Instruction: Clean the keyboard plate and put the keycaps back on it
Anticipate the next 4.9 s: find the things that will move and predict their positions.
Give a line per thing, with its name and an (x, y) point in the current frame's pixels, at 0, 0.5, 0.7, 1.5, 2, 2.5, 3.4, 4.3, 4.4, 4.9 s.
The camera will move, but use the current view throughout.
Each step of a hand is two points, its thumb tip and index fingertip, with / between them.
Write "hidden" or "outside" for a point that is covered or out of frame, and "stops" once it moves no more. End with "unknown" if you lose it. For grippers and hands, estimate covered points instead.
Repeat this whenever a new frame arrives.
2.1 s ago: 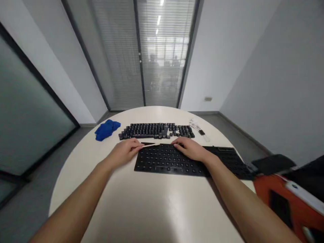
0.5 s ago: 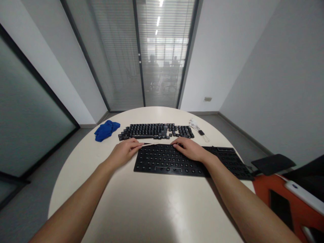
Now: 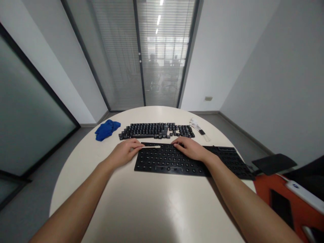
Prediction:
cream toothbrush: (144, 147) (149, 150) (145, 150) (146, 151) (150, 152) (142, 150) (140, 149) (151, 156) (151, 156) (147, 156)
left hand: (143, 147)/(146, 147) (147, 150)/(151, 149) (143, 149)/(147, 149) (144, 150)/(148, 151) (147, 152)/(152, 151) (140, 150)/(143, 151) (138, 150)/(141, 150) (149, 157)/(154, 157) (148, 157)/(153, 156) (143, 156)/(149, 157)

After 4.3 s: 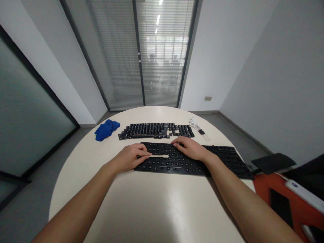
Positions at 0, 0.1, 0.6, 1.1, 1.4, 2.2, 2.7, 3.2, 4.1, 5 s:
black keyboard base without keycaps: (192, 160) (192, 160) (192, 160) (192, 160) (195, 160) (200, 160) stops
cream toothbrush: (151, 156) (150, 156) (147, 156) (141, 154) (140, 154) (141, 154) (145, 155) (155, 159) (147, 157) (143, 157)
left hand: (148, 156)/(153, 156) (148, 157)/(153, 156) (143, 156)/(149, 156) (138, 155)/(143, 156) (137, 155)/(141, 155) (139, 155)/(142, 155) (143, 156)/(147, 156) (151, 159)/(158, 159) (143, 157)/(148, 158) (138, 157)/(143, 158)
right hand: (175, 145)/(171, 145) (175, 145)/(171, 145) (175, 145)/(171, 145) (175, 145)/(171, 145) (177, 145)/(173, 145) (182, 145)/(175, 144) stops

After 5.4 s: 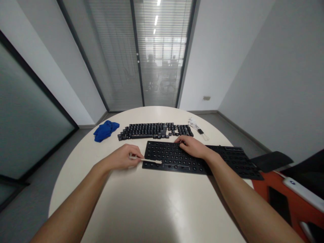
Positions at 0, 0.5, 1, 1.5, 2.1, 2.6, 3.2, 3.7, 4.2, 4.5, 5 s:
cream toothbrush: (144, 159) (152, 164) (160, 163) (162, 162) (155, 160) (140, 160) (135, 159) (136, 160) (138, 157) (135, 151) (136, 144)
left hand: (139, 161)/(145, 161) (145, 164)/(153, 165) (156, 164)/(162, 163) (157, 163)/(163, 161) (150, 160)/(155, 160) (138, 161)/(141, 162) (132, 162)/(133, 163) (133, 162)/(135, 163) (137, 158)/(139, 159) (134, 153)/(136, 153) (135, 145)/(137, 144)

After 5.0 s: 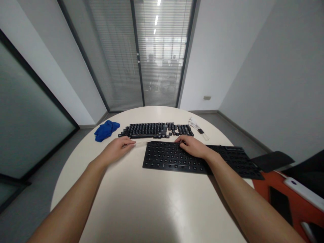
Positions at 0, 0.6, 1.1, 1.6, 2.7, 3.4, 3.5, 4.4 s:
cream toothbrush: (136, 144) (138, 144) (141, 148) (140, 148) (143, 158) (136, 147) (136, 147) (136, 150)
left hand: (135, 145)/(137, 144) (137, 146)/(139, 145) (139, 149)/(142, 150) (138, 149)/(142, 149) (142, 158)/(144, 159) (135, 148)/(136, 149) (135, 148)/(137, 148) (135, 151)/(136, 152)

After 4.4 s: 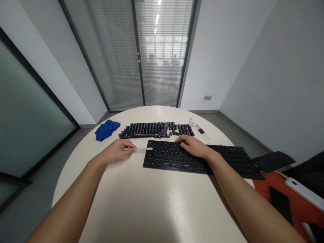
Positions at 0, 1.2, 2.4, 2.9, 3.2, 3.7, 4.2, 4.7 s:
cream toothbrush: (137, 149) (143, 152) (147, 150) (146, 150) (146, 148) (145, 147) (148, 148) (149, 150)
left hand: (136, 150)/(137, 151) (142, 152)/(144, 153) (145, 151)/(148, 153) (145, 150)/(148, 152) (144, 149)/(147, 150) (143, 147)/(146, 148) (146, 148)/(150, 148) (147, 150)/(151, 151)

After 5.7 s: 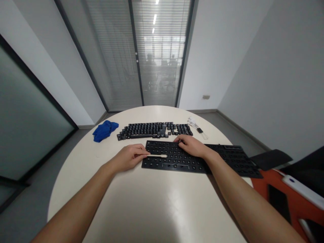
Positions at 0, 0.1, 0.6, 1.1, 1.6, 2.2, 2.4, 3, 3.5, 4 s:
black keyboard base without keycaps: (200, 159) (200, 159) (200, 159) (200, 159) (201, 157) (200, 158) (198, 158) (197, 158) (177, 161) (159, 160)
cream toothbrush: (150, 155) (149, 156) (151, 151) (151, 144) (161, 145) (211, 123) (213, 127) (211, 133) stops
left hand: (147, 155)/(152, 156) (147, 156)/(151, 157) (149, 152)/(154, 151) (146, 147)/(151, 144) (154, 150)/(159, 146) (158, 164)/(162, 150) (156, 164)/(161, 150) (155, 164)/(162, 150) (137, 158)/(142, 150) (153, 169)/(156, 145)
right hand: (180, 144)/(174, 144) (180, 144)/(175, 144) (180, 144)/(174, 144) (180, 144)/(174, 144) (161, 146)/(159, 144) (208, 124)/(208, 120) (210, 127)/(210, 123) (207, 131)/(204, 125) (165, 168)/(162, 146) (155, 175)/(152, 144)

